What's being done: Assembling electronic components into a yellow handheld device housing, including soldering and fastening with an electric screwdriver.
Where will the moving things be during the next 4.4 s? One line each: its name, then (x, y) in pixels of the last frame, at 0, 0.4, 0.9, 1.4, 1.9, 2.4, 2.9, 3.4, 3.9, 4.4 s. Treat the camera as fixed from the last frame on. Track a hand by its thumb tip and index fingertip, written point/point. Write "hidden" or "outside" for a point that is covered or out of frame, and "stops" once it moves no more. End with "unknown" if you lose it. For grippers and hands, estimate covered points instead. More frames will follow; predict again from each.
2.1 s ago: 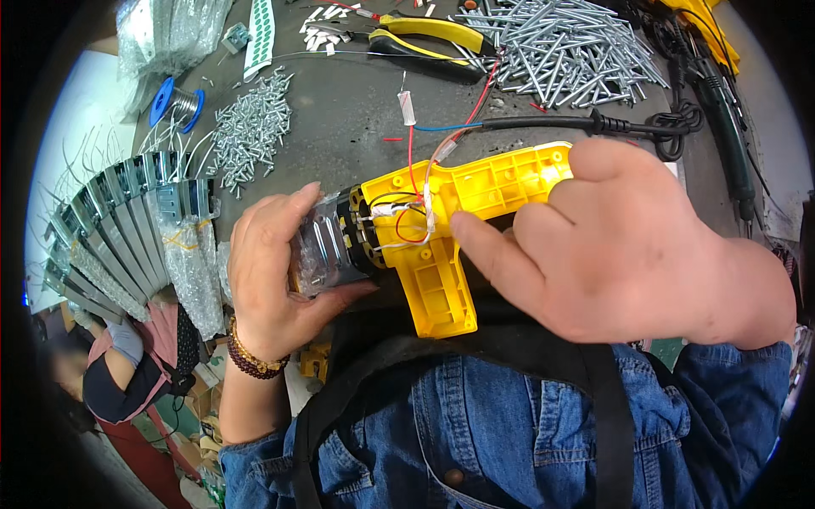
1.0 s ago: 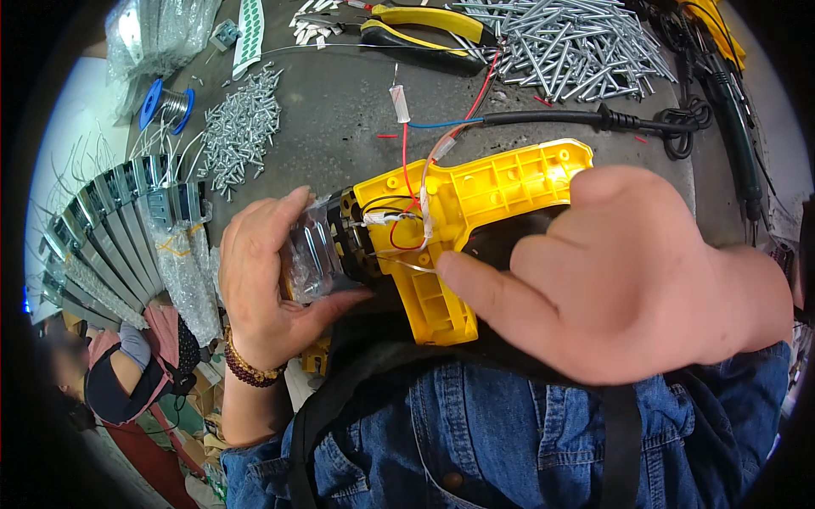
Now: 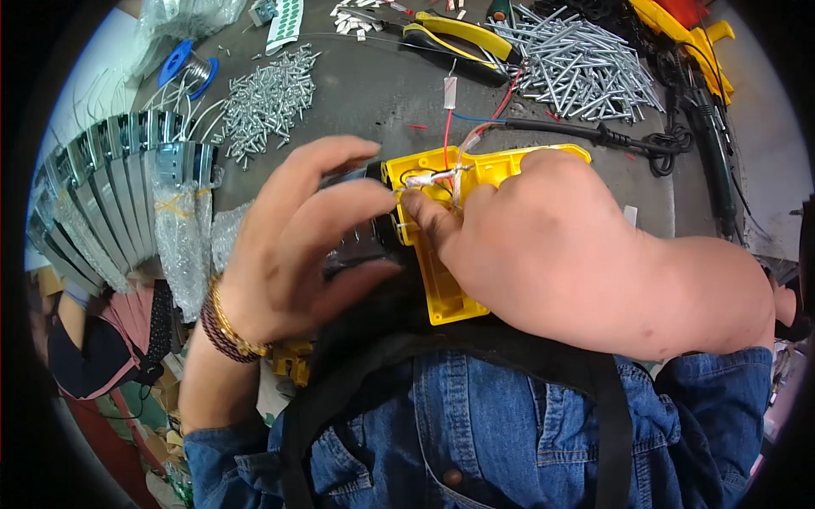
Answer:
yellow housing with wiring and wrapped metal blade: (430, 193) (430, 180) (448, 171) (454, 177) (444, 192) (444, 187) (443, 187) (444, 193) (439, 191) (433, 189)
metal and white ceramic thermostat switch: hidden hidden (600, 254) (560, 333) (463, 297) (466, 293) (453, 259) (455, 267) (450, 252) (456, 264)
left hand: (373, 260)/(378, 177) (375, 244)/(393, 197) (435, 252)/(454, 236) (453, 283)/(432, 258) (429, 331)/(401, 274) (423, 356)/(395, 286) (419, 360)/(393, 295) (426, 344)/(410, 282) (435, 332)/(406, 265) (417, 106)/(404, 78)
right hand: (472, 242)/(435, 199) (494, 228)/(457, 190) (574, 267)/(582, 219) (570, 389)/(517, 308) (473, 343)/(449, 275) (472, 329)/(461, 272) (473, 300)/(470, 286) (467, 307)/(470, 297) (472, 292)/(468, 276) (479, 315)/(478, 289)

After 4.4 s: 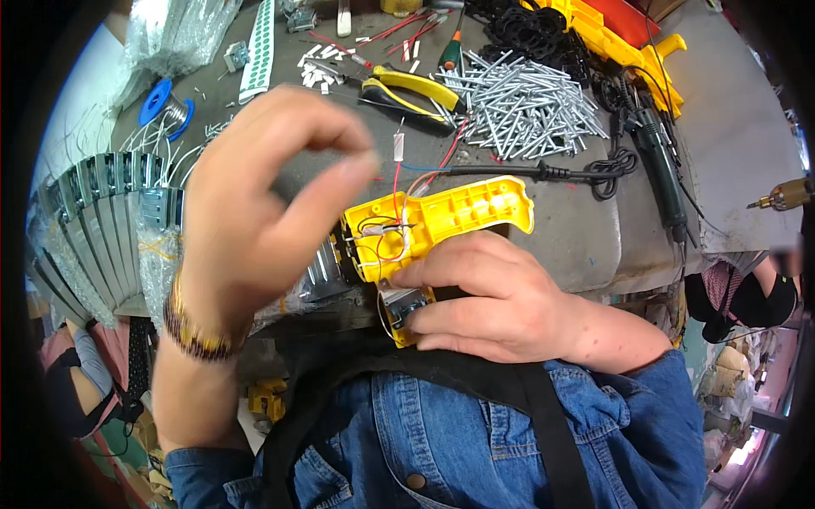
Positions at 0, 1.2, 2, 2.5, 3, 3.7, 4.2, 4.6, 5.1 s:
black and yellow soldering iron: hidden (578, 99) (492, 146) (492, 148) (496, 146) (493, 147) (518, 142) (498, 148) (501, 151)
strand of solder wire: (376, 162) (321, 308) (356, 275) (368, 281) (331, 327) (321, 323) stops
left hand: (361, 174)/(348, 148) (295, 313)/(295, 304) (326, 279)/(324, 278) (341, 283)/(336, 278) (302, 345)/(307, 320) (361, 277)/(363, 257) (362, 278)/(379, 221) (368, 272)/(376, 214) (369, 274)/(375, 212)
right hand: (431, 344)/(427, 323) (652, 48)/(613, 32) (557, 60)/(522, 62) (565, 63)/(521, 59) (570, 64)/(524, 57) (569, 63)/(520, 57) (596, 65)/(542, 52) (575, 67)/(526, 62) (580, 64)/(530, 57)

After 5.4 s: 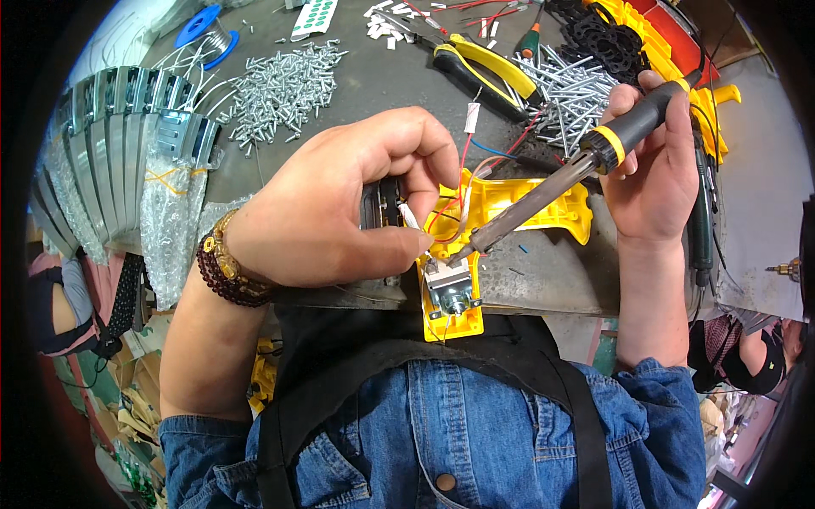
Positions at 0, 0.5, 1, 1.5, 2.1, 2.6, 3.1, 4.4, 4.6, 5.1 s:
black and yellow soldering iron: (599, 151) (600, 154) (599, 153) (591, 152) (587, 151) (593, 154) (585, 154) (585, 152) (584, 152) (577, 149)
strand of solder wire: (350, 293) (350, 293) (350, 293) (350, 293) (350, 293) (350, 293) (352, 315) (434, 254) (435, 255) hidden
left hand: (420, 249)/(446, 180) (417, 252)/(442, 180) (419, 253)/(441, 182) (419, 257)/(440, 186) (417, 256)/(443, 187) (416, 254)/(439, 193) (325, 310)/(329, 287) (410, 256)/(416, 244) (407, 250)/(413, 239) (477, 146)/(470, 139)

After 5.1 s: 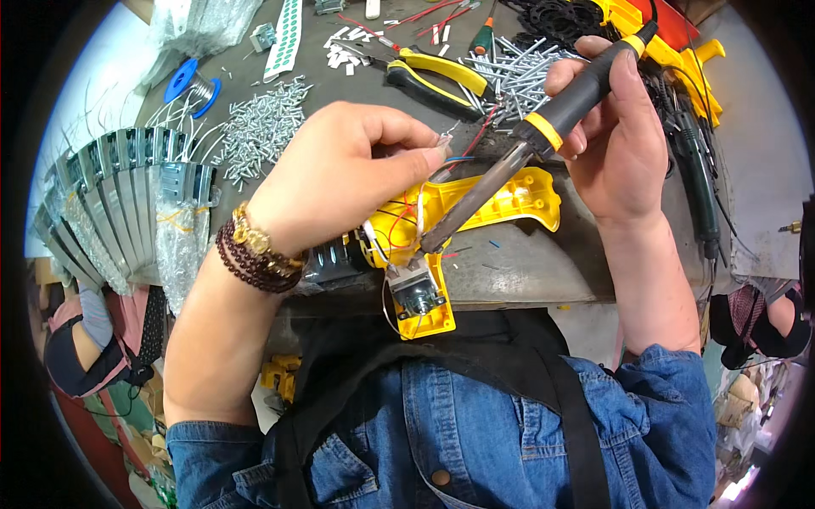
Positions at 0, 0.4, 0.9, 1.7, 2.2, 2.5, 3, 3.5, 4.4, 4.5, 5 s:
yellow housing with wiring and wrapped metal blade: (400, 223) (400, 223) (400, 223) (400, 223) (400, 223) (400, 223) (400, 223) (400, 223) (414, 215) stops
black and yellow soldering iron: (536, 136) (536, 134) (547, 137) (571, 137) (560, 137) (578, 129) outside hidden hidden hidden hidden
left hand: (430, 152)/(430, 146) (437, 134)/(454, 135) (404, 180)/(416, 163) (375, 249)/(385, 234) (381, 250)/(393, 200) (380, 248)/(401, 204) (381, 258)/(397, 223) (383, 259)/(397, 212) (374, 258)/(396, 236) (375, 261)/(394, 245) (372, 265)/(389, 252)
right hand: (634, 61)/(580, 43) (636, 60)/(579, 43) (637, 64)/(584, 43) (667, 74)/(607, 39) (657, 71)/(597, 41) (671, 67)/(618, 39) outside (507, 200)/(472, 183) (464, 257)/(450, 235) (467, 283)/(450, 265) (459, 316)/(436, 304)

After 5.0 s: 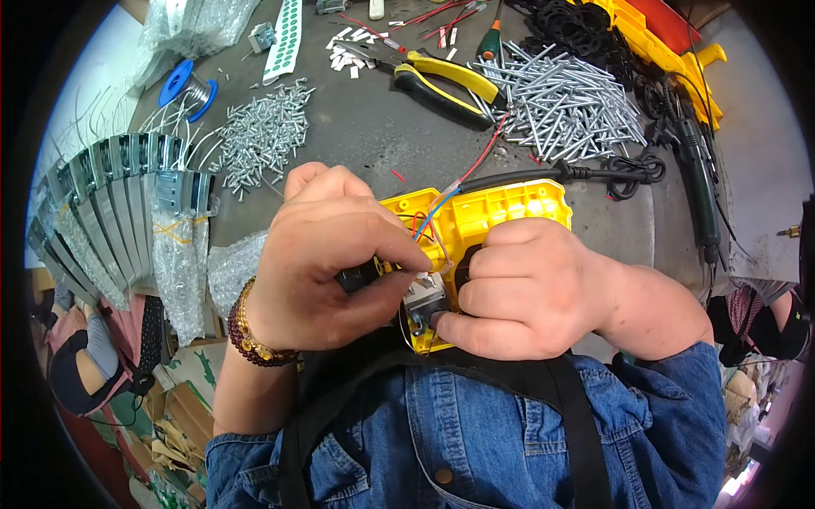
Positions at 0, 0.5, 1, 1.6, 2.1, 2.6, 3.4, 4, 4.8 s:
yellow housing with wiring and wrapped metal blade: (423, 229) (426, 226) (436, 228) (409, 236) (423, 232) (418, 235) (398, 224) (408, 234) (396, 255)
left hand: (385, 280)/(404, 268) (398, 281)/(412, 264) (406, 282)/(414, 267) (359, 242)/(371, 211) (371, 288)/(382, 267) (374, 292)/(378, 281) (430, 342)/(405, 295) (419, 337)/(410, 278) (427, 347)/(429, 280)
right hand: (472, 328)/(451, 319) (467, 338)/(466, 327) (459, 340)/(452, 330) (468, 334)/(445, 324) (465, 338)/(468, 324) (465, 345)/(473, 326) (447, 309)/(427, 269) (436, 322)/(431, 275) (405, 219)/(403, 208)

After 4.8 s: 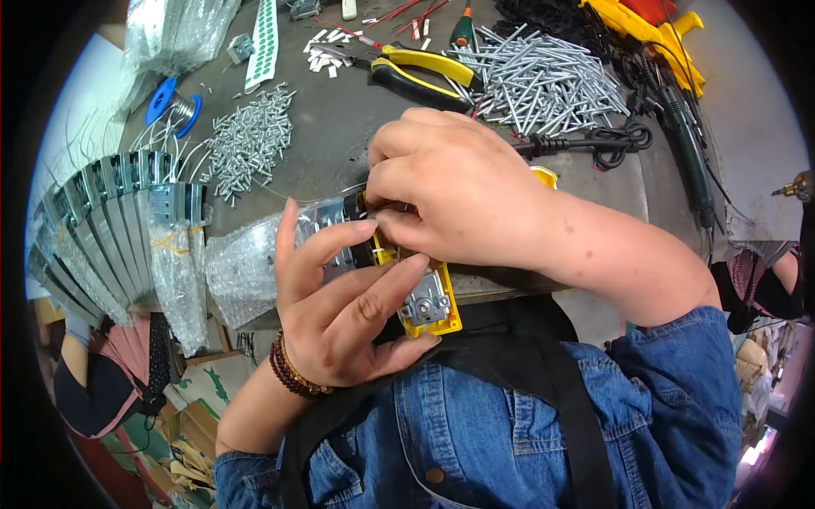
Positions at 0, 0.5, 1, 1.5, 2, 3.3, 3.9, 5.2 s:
yellow housing with wiring and wrapped metal blade: (387, 242) (392, 239) (394, 219) (404, 216) (405, 217) (384, 222) (395, 209) (416, 213)
metal and white ceramic thermostat switch: (427, 300) (425, 294) (416, 298) (420, 295) (421, 295) (400, 296) (419, 301) (427, 303)
black power cord: (541, 146) (541, 146) (551, 150) (557, 186) (555, 193) (569, 189) stops
left hand: (427, 332)/(422, 262) (432, 332)/(417, 253) (416, 322)/(412, 253) (418, 317)/(408, 254) (416, 319)/(413, 253) (396, 316)/(374, 241) (431, 336)/(396, 238) (452, 341)/(405, 240)
right hand: (393, 206)/(390, 195) (394, 211)/(387, 196) (567, 168)/(566, 147) (570, 194)/(574, 186) (572, 206)/(572, 193) (411, 252)/(411, 236) (430, 224)/(425, 212) (696, 38)/(685, 8)

